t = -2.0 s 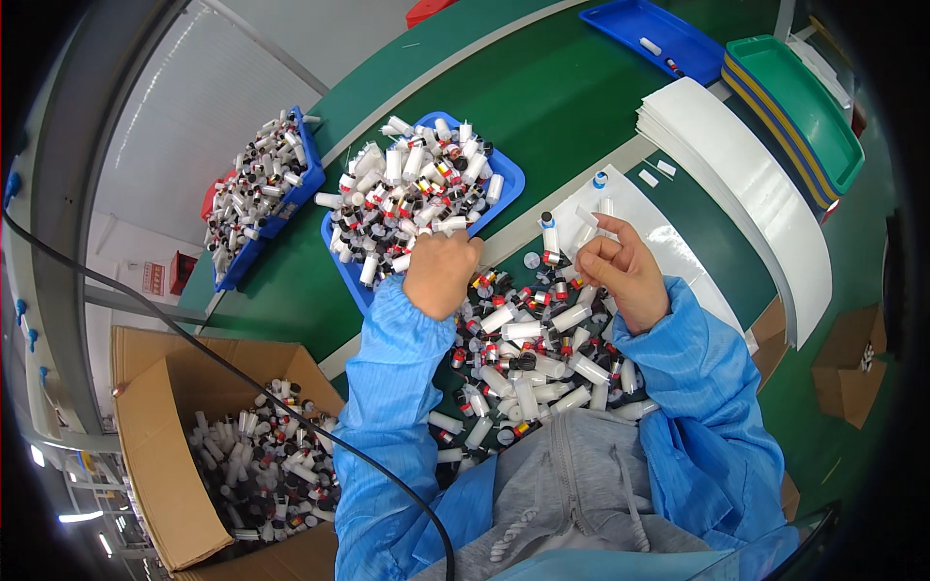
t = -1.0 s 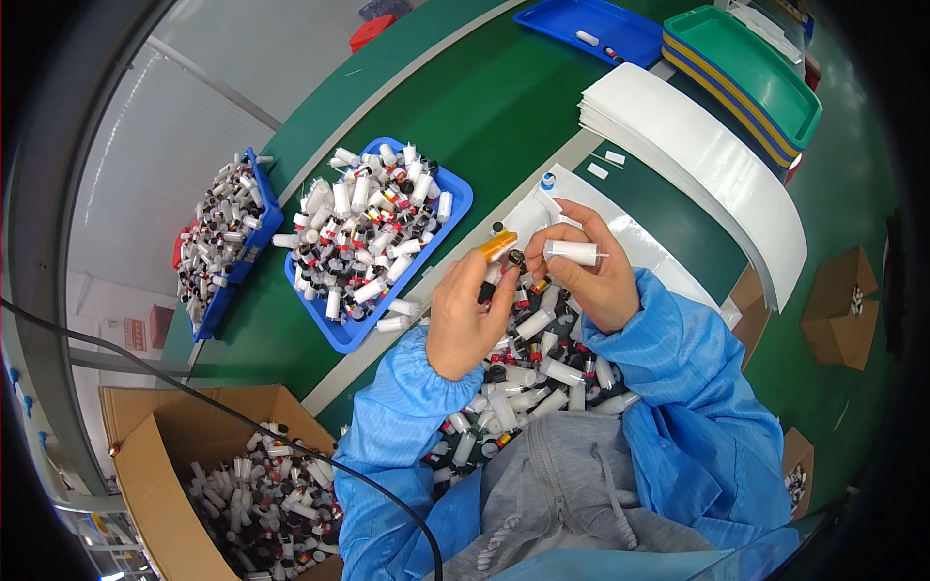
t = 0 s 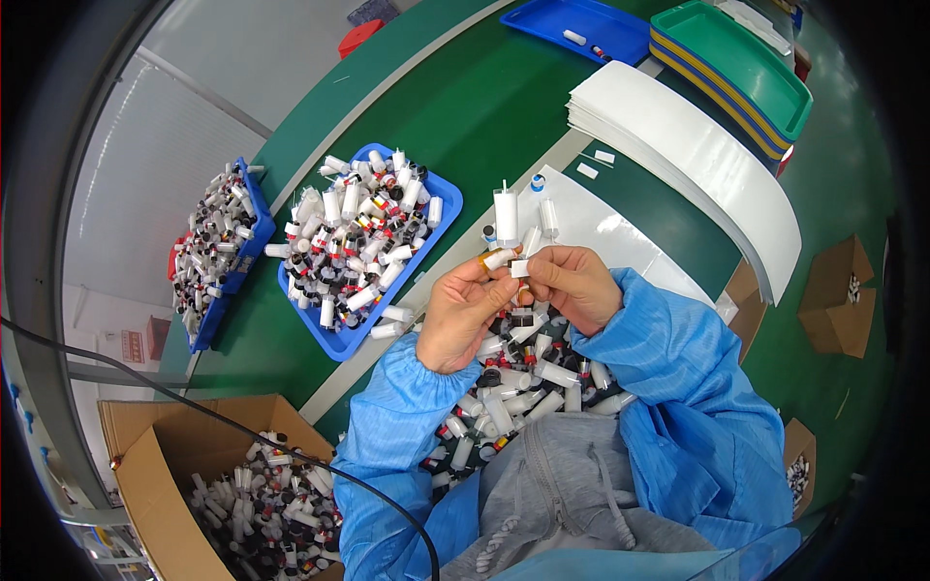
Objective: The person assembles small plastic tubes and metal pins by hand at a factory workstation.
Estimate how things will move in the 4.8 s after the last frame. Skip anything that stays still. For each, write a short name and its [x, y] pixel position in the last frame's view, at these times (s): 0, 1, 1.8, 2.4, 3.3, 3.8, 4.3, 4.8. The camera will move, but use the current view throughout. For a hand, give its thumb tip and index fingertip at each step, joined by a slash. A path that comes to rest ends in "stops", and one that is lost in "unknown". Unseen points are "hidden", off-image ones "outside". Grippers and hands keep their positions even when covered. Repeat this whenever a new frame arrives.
white plastic tube with black and red caps: [506, 216] [508, 318] hidden hidden hidden hidden hidden hidden
white plastic tube with black and red caps: hidden hidden hidden [521, 287] [538, 268] [537, 276] [536, 282] [541, 262]
left hand: [513, 287]/[519, 256] [471, 293]/[482, 281] [402, 325]/[412, 313] [495, 299]/[524, 266] [346, 431]/[322, 420] [442, 499]/[385, 456] [364, 432]/[339, 436] [465, 375]/[452, 355]
right hand: [533, 264]/[521, 272] [512, 334]/[490, 292] [523, 286]/[510, 262] [521, 290]/[502, 271] [536, 280]/[522, 265] [534, 291]/[522, 272] [533, 299]/[522, 278] [539, 279]/[528, 260]

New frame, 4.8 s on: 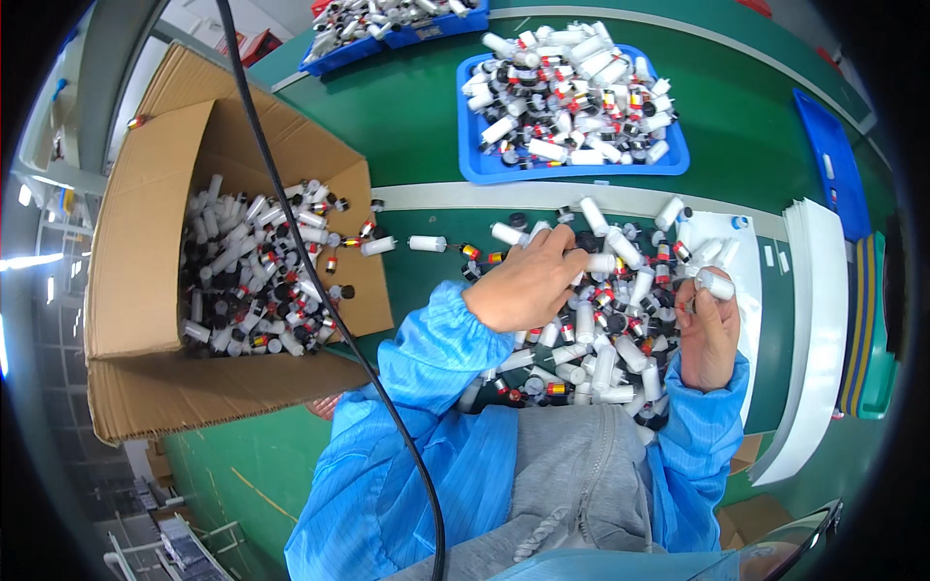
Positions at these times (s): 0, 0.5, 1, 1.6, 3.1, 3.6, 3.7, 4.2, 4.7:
white plastic tube with black and red caps: [715, 283] [713, 275] [727, 279] [739, 295] [742, 279] [732, 263] stops
left hand: [568, 293]/[576, 268] [626, 342]/[647, 334] [670, 337]/[686, 335] [699, 299]/[708, 272] [696, 304]/[713, 308] [694, 295]/[712, 291] stops
right hand: [706, 293]/[704, 269] [726, 281]/[706, 263] [731, 283]/[718, 266] [731, 301]/[746, 279] [751, 368]/[761, 340] [726, 386]/[732, 363] [728, 384]/[733, 365] [737, 385]/[741, 362] [730, 403]/[735, 392]

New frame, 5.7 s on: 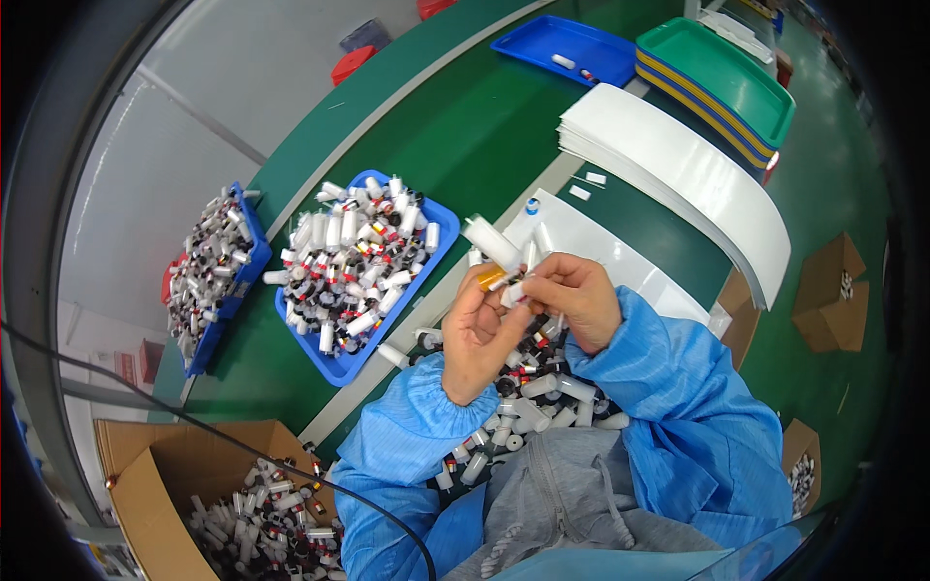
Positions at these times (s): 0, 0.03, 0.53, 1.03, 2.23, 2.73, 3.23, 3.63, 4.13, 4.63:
white plastic tube with black and red caps: [491, 241] [494, 247] [490, 273] hidden hidden hidden hidden hidden hidden hidden
white plastic tube with black and red caps: hidden hidden hidden hidden [550, 272] [573, 256] [563, 264] [561, 265] [563, 269] [527, 241]
left hand: [520, 301]/[516, 262] [520, 303]/[517, 263] [436, 266]/[436, 252] [373, 247]/[368, 222] [550, 323]/[528, 267] [526, 299]/[524, 268] [522, 304]/[520, 277] [516, 297]/[512, 274] [510, 291]/[524, 271] [529, 310]/[545, 284]
right hand: [531, 286]/[527, 284] [531, 288]/[528, 285] [544, 314]/[537, 280] [564, 252]/[563, 219] [537, 309]/[525, 273] [560, 270]/[540, 258] [553, 286]/[530, 264] [548, 280]/[529, 261] [539, 293]/[533, 262] [562, 258]/[571, 208]

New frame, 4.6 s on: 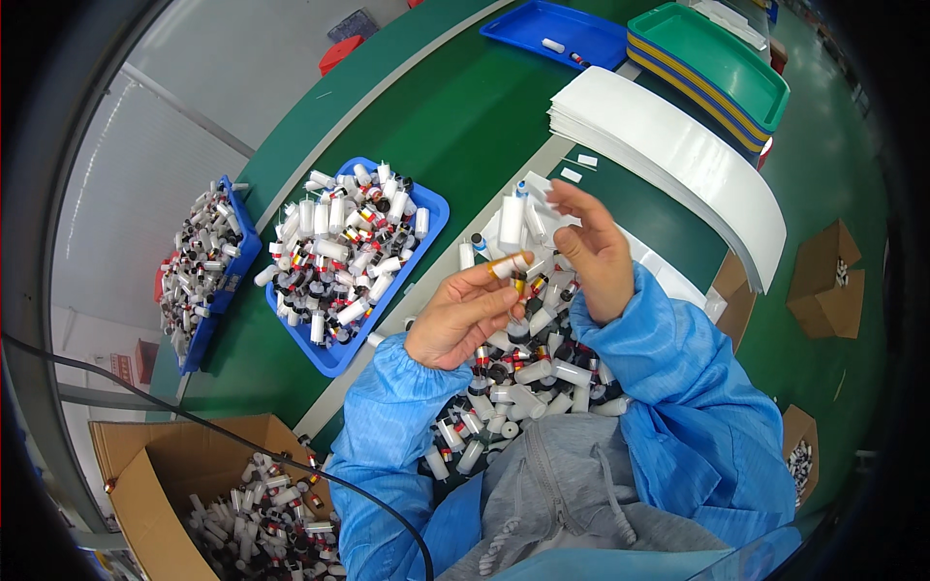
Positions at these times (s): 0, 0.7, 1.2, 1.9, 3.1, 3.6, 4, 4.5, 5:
white plastic tube with black and red caps: [511, 224] [558, 285] [431, 202] [329, 229] stops
white plastic tube with black and red caps: hidden hidden hidden hidden [534, 256] [550, 250] [554, 241] stops
left hand: [516, 295]/[532, 267] [515, 290]/[527, 270] [389, 235]/[378, 220] [499, 273]/[486, 250] [490, 278]/[480, 235] [504, 281]/[490, 233] [505, 290]/[494, 245] [501, 280]/[495, 253] [507, 279]/[496, 246]
right hand: [549, 240]/[556, 189] [527, 280]/[534, 243] [525, 295]/[522, 233] [527, 275]/[523, 233] [526, 277]/[525, 219] [542, 259]/[545, 210] [535, 269]/[543, 211] [537, 273]/[537, 210] [533, 273]/[549, 203]

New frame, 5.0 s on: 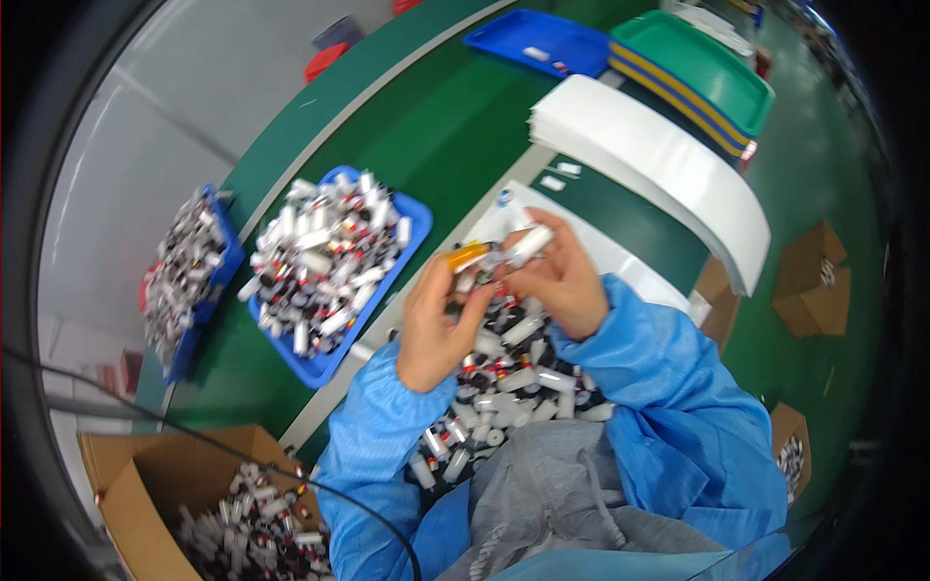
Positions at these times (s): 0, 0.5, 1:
white plastic tube with black and red caps: [527, 245] [478, 237] [479, 239]
left hand: [487, 289]/[475, 256] [454, 276]/[435, 233] [461, 285]/[433, 237]
right hand: [513, 282]/[527, 213] [488, 292]/[515, 207] [485, 299]/[505, 213]

